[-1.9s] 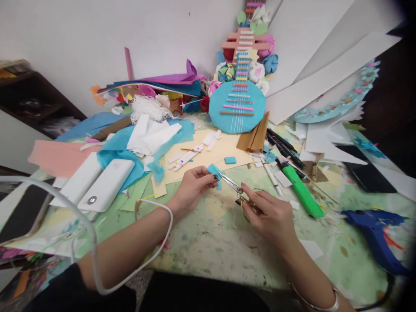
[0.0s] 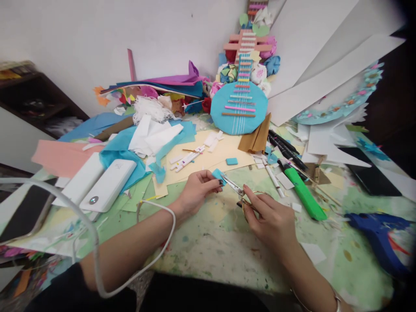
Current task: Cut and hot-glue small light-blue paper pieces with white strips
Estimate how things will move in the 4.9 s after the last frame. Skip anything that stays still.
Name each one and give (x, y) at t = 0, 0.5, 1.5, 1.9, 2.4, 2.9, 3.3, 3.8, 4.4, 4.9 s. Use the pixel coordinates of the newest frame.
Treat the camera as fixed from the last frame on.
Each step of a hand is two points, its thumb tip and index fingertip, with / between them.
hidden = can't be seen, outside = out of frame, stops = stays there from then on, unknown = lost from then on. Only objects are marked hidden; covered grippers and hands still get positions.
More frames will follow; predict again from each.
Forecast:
small light-blue paper piece: (218, 176) (219, 177) (221, 179) (221, 180) (221, 180) (222, 181) (222, 180) (223, 183) (227, 185) (243, 196)
gold-handled scissors: (240, 192) (240, 191) (240, 192) (240, 191) (240, 192) (239, 193) (240, 192) (240, 194) (266, 179) (270, 187)
left hand: (224, 182)/(219, 183) (224, 183)/(219, 184) (226, 186)/(219, 188) (226, 187)/(219, 188) (225, 188)/(219, 187) (224, 190)/(218, 188) (224, 190)/(218, 188) (224, 191)/(219, 189) (225, 192)/(220, 191) (236, 199)/(235, 198)
right hand: (248, 201)/(244, 187) (248, 200)/(244, 187) (247, 201)/(244, 188) (247, 202)/(243, 188) (247, 202)/(243, 188) (247, 203)/(242, 189) (247, 202)/(242, 188) (246, 203)/(242, 188) (268, 189)/(268, 175) (262, 189)/(255, 190)

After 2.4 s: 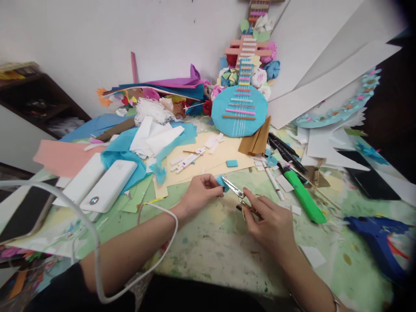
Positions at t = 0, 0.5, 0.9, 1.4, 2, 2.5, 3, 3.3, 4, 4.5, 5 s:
small light-blue paper piece: (222, 182) (222, 183) (222, 182) (223, 184) (227, 187) (242, 198) (243, 194) (243, 197) (242, 202) stops
gold-handled scissors: (240, 194) (239, 195) (240, 195) (240, 196) (268, 183) (275, 198) (279, 206) (282, 210) stops
left hand: (226, 190)/(219, 189) (224, 192)/(218, 190) (224, 192)/(218, 190) (224, 193)/(219, 191) (225, 194)/(221, 192) (235, 201)/(235, 200) (242, 201)/(240, 196) (238, 200)/(238, 199) (237, 203)/(239, 202) (239, 205)/(237, 204) (240, 206)/(238, 204)
right hand: (247, 204)/(243, 190) (247, 205)/(242, 191) (247, 204)/(242, 191) (246, 205)/(242, 191) (268, 191)/(268, 177) (262, 191)/(255, 193) (247, 198)/(249, 190) (248, 200)/(250, 198) (249, 203)/(245, 203) stops

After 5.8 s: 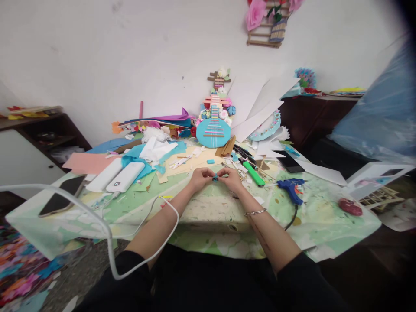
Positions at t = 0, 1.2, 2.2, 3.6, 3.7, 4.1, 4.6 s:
right hand: (216, 177)/(218, 176) (217, 177)/(219, 175) (218, 176)/(217, 175) (221, 175)/(216, 179) (221, 175)/(216, 179) (228, 172)/(221, 170) (249, 172)/(247, 172)

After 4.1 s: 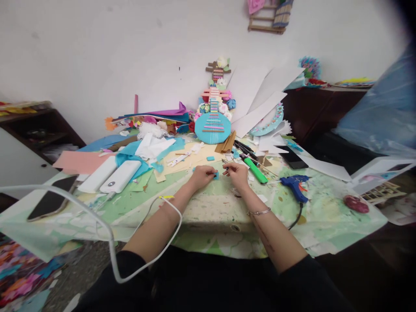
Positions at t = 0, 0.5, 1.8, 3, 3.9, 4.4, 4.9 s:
blue hot glue gun: (294, 184) (294, 184) (267, 185) (233, 181) (235, 181) (238, 181) (287, 182)
right hand: (229, 169)/(222, 168) (253, 170)/(250, 169) (265, 186)/(258, 189) (229, 183)/(228, 192) (231, 184)/(231, 196) (233, 185)/(232, 196) (282, 188)/(291, 186)

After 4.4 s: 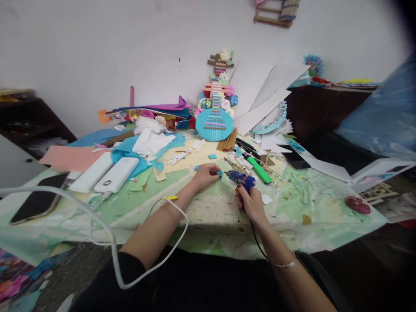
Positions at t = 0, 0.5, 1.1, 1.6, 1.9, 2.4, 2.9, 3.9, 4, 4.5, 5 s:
small light-blue paper piece: (220, 173) (220, 175) (219, 174) (220, 175) (220, 175) (220, 175) (220, 174) (220, 174) (219, 174) (217, 165) (218, 163)
blue hot glue gun: (244, 182) (292, 183) (304, 191) stops
left hand: (220, 177)/(221, 174) (220, 176)/(221, 174) (219, 176)/(221, 175) (220, 178)/(219, 170) (221, 178)/(218, 169) (221, 178)/(217, 168) (220, 177)/(217, 168) (221, 177)/(218, 168) (221, 177)/(218, 168) (218, 166)/(212, 160) (218, 163)/(212, 159)
right hand: (238, 186)/(237, 197) (287, 188)/(295, 187) (299, 194)/(312, 192) (231, 168)/(229, 169) (222, 171)/(221, 173) (221, 171)/(220, 173) (221, 171)/(220, 173) (223, 173)/(220, 173) (223, 173)/(220, 173) (231, 156)/(233, 164) (222, 167)/(219, 158)

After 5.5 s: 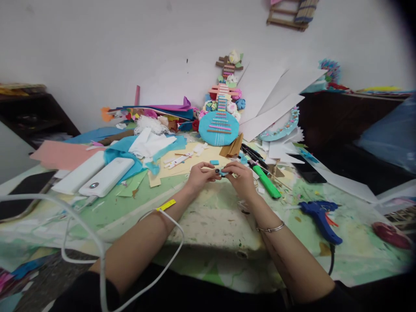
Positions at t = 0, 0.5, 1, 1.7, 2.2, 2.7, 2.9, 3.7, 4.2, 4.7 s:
small light-blue paper piece: (222, 173) (219, 184) (219, 184) (229, 170) (223, 168) (223, 172) (220, 171) (219, 168) (220, 172) (217, 175)
left hand: (220, 169)/(214, 168) (215, 164)/(207, 171) (217, 168)/(211, 171) (220, 174)/(215, 175) (221, 171)/(219, 167) (224, 175)/(221, 170) (225, 176)/(222, 165) (222, 173)/(220, 169) (224, 171)/(218, 175) (222, 172)/(218, 172)
right hand: (226, 172)/(221, 172) (221, 180)/(216, 179) (220, 182)/(217, 180) (230, 170)/(227, 166) (225, 172)/(228, 169) (223, 174)/(227, 172) (224, 173)/(226, 174) (226, 173)/(223, 173) (222, 173)/(224, 172) (224, 178)/(219, 177)

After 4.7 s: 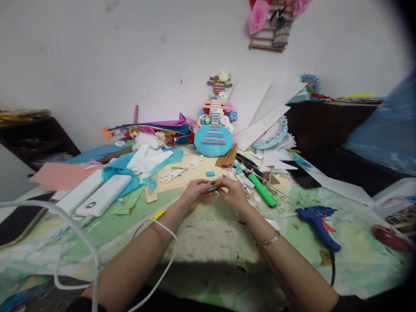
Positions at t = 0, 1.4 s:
small light-blue paper piece: (213, 186) (211, 174)
left hand: (216, 183)/(213, 184) (214, 178)/(211, 170)
right hand: (219, 189)/(214, 188) (231, 174)/(229, 173)

